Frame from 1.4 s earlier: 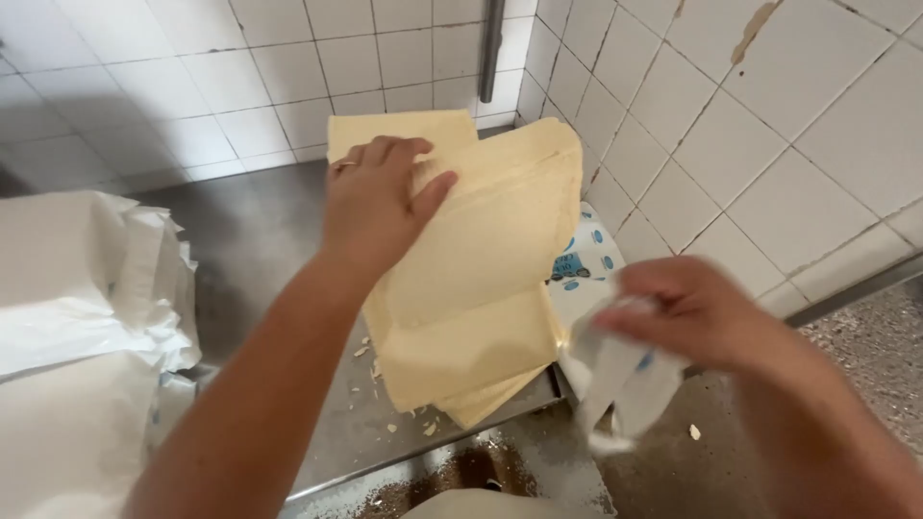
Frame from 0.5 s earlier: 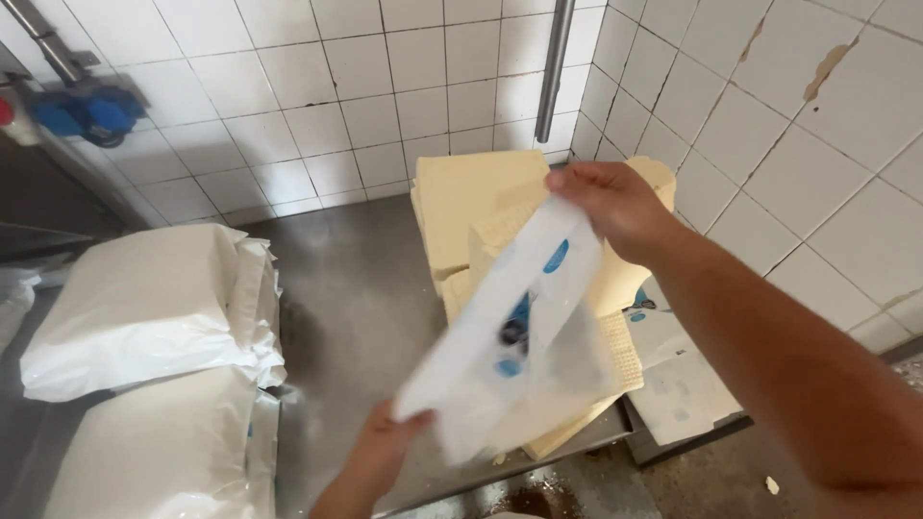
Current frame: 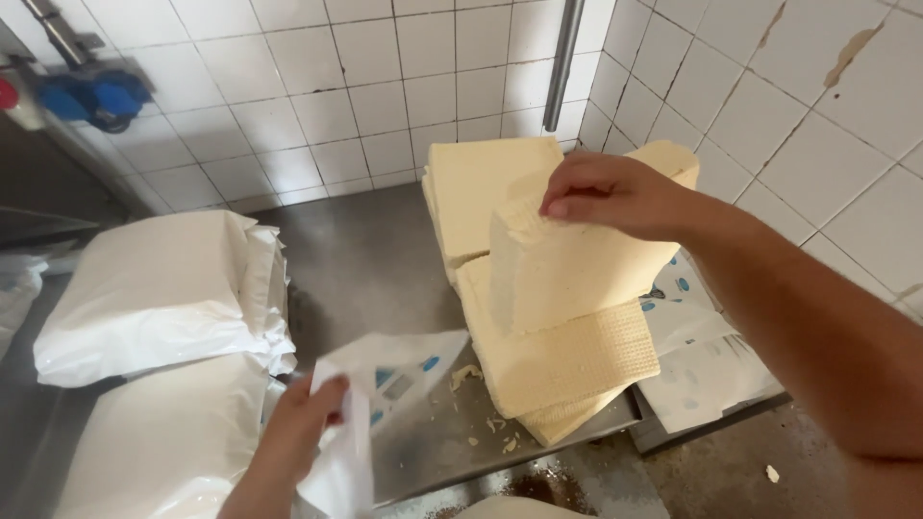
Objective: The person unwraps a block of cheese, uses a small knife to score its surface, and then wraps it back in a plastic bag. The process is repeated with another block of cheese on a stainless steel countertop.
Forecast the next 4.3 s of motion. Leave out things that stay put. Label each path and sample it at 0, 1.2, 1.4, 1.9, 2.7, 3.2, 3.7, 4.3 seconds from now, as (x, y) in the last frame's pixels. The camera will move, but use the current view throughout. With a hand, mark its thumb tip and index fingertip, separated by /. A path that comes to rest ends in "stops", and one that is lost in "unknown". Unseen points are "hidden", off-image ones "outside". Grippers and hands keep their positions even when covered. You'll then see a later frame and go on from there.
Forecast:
pale yellow cheese block: (584, 252) (596, 236) stops
white plastic bag with blue print: (368, 404) (480, 198) (472, 201) (436, 207) (465, 278) (454, 227) (412, 254) (469, 158)
left hand: (342, 378)/(349, 381) (441, 214)/(432, 191) (486, 196)/(454, 174) (405, 159)/(379, 174) (526, 199)/(512, 185) (361, 259)/(347, 245) (304, 309)/(341, 353) (554, 255)/(491, 212)
right hand: (555, 209)/(547, 214) (529, 151)/(532, 178) (511, 155)/(519, 189) (513, 151)/(531, 99) (514, 194)/(510, 172) (552, 176)/(553, 172) (561, 159)/(564, 130) (628, 270)/(588, 161)

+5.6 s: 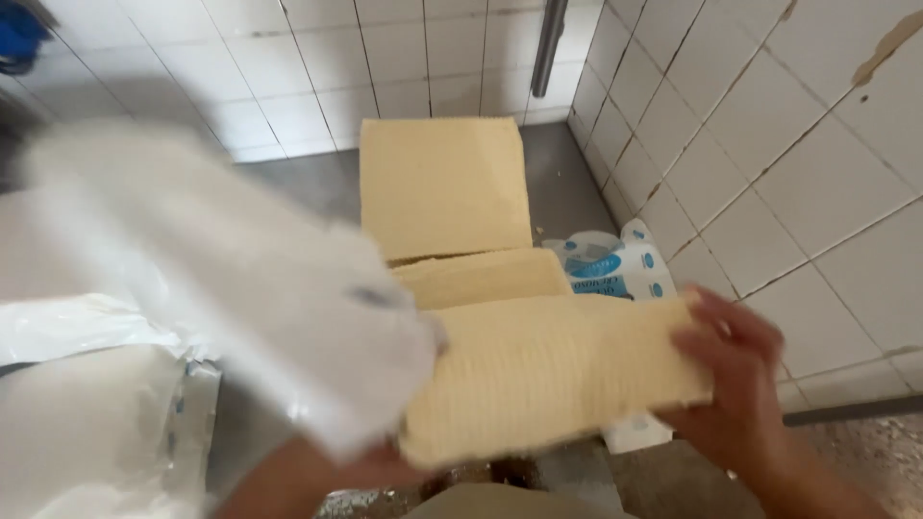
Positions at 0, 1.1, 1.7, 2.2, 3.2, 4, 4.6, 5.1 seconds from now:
pale yellow cheese block: (555, 375) (537, 289) (560, 291) (572, 303) (532, 305) hidden hidden hidden
white plastic bag with blue print: (245, 281) (521, 156) (509, 160) (536, 194) (519, 233) (534, 324) (546, 310) (560, 298)
left hand: (446, 430)/(435, 328) (435, 283)/(415, 235) (447, 296)/(413, 245) (458, 299)/(418, 249) (417, 366)/(398, 344) (414, 370)/(405, 315) (469, 362)/(455, 296) (470, 367)/(441, 301)
right hand: (633, 389)/(685, 332) (722, 159)/(782, 169) (618, 123)/(613, 112) (703, 277)/(654, 230) (639, 341)/(627, 320) (637, 358)/(646, 286) (600, 418)/(631, 365) (615, 388)/(640, 340)

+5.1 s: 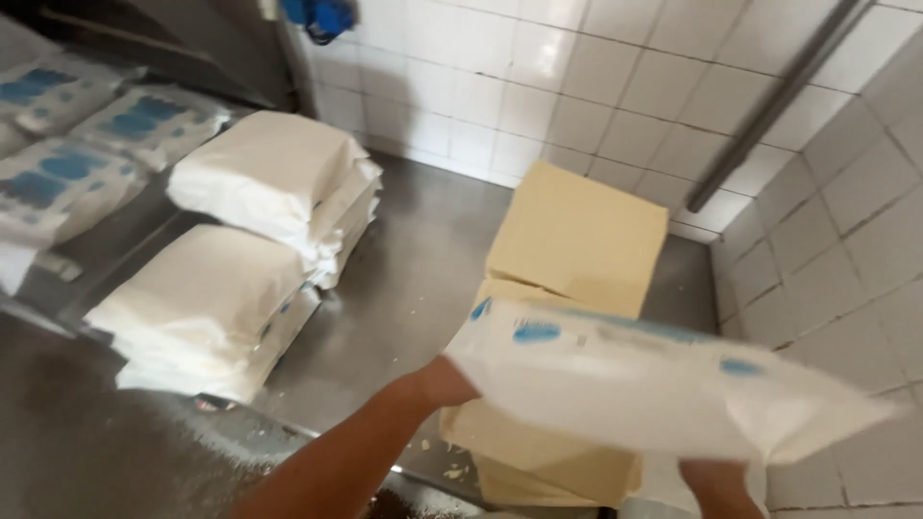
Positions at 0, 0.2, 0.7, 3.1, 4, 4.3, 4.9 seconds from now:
white plastic bag with blue print: (642, 386) (633, 342) (297, 337) (203, 290) stops
white plastic bag with blue print: hidden hidden hidden (723, 484) outside outside outside
left hand: (543, 384)/(540, 322) (477, 388)/(485, 312) (172, 345)/(189, 332) outside outside outside outside
right hand: (661, 504)/(709, 473) (646, 417)/(695, 384) (343, 359)/(388, 331) (728, 494)/(724, 503) outside outside outside

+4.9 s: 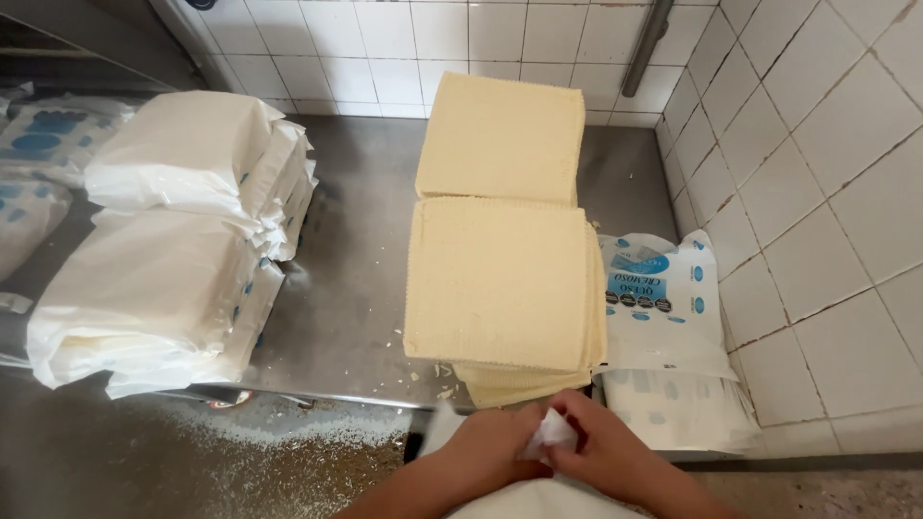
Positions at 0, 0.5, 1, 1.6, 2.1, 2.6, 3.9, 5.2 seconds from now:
white plastic bag with blue print: (545, 435) (520, 443) (404, 430) (361, 438) (319, 386) (274, 385) (274, 357) (291, 356)
small black-handled knife: hidden hidden (589, 392) (611, 399) (663, 331) (511, 263) (471, 340) (519, 334)
left hand: (552, 472)/(542, 431) (429, 435)/(440, 417) (343, 424)/(396, 430) (356, 444)/(354, 432) (343, 379)/(351, 383) (296, 388)/(291, 425) (288, 363)/(297, 375) (295, 363)/(305, 380)
right hand: (549, 456)/(547, 416) (595, 433)/(594, 428) (579, 414)/(588, 405) (613, 400)/(617, 402) (672, 342)/(656, 335) (553, 273)/(509, 259) (503, 363)/(475, 330) (545, 372)/(525, 326)

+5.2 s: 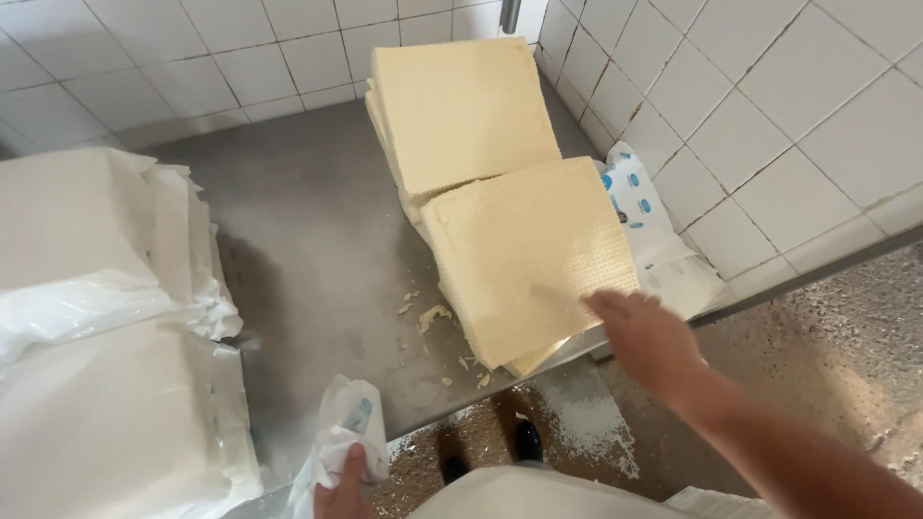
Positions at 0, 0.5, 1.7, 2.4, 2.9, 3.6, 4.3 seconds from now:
white plastic bag with blue print: (342, 440) (346, 436) (351, 436) (379, 470) (411, 515) outside (415, 502)
small black-handled knife: (588, 303) (617, 291) (598, 358) (519, 191) (525, 202) (569, 186) (608, 172)
left hand: (357, 445)/(368, 455) (367, 439)/(380, 456) (377, 434)/(381, 439) (409, 455)/(411, 453) (441, 477)/(441, 476) outside (547, 422)/(509, 397)
right hand: (634, 326)/(589, 293) (659, 325)/(613, 291) (602, 354)/(582, 342) (564, 188)/(538, 198) (565, 178)/(537, 198) (585, 423)/(581, 416) (599, 188)/(587, 157)

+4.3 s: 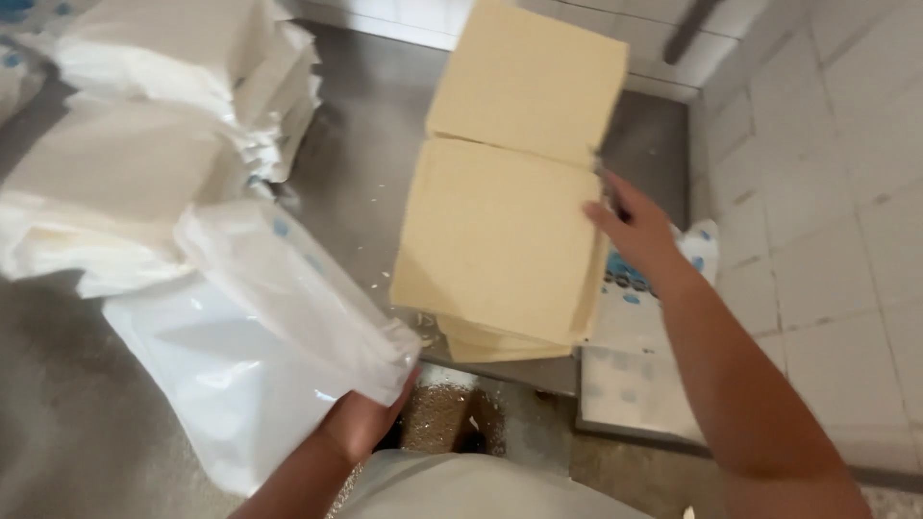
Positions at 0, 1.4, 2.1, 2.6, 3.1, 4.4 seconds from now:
pale yellow cheese block: (500, 238) (518, 170) (446, 111) (459, 131) (553, 188) (535, 196)
white plastic bag with blue print: (260, 339) (360, 147) (301, 171) (338, 114) (405, 134) (385, 138)
small black-handled knife: (613, 199) (644, 210) (636, 320) (601, 84) (701, 220) (785, 153)
left hand: (412, 374)/(394, 330) (437, 210)/(417, 142) (366, 110)/(372, 92) (384, 178)/(387, 135) (481, 222)/(472, 162) (468, 199)/(467, 150)
right hand: (587, 205)/(608, 178) (648, 160)/(639, 180) (637, 307)/(626, 312) (560, 154)/(564, 108) (650, 249)/(671, 188) (790, 175)/(710, 164)

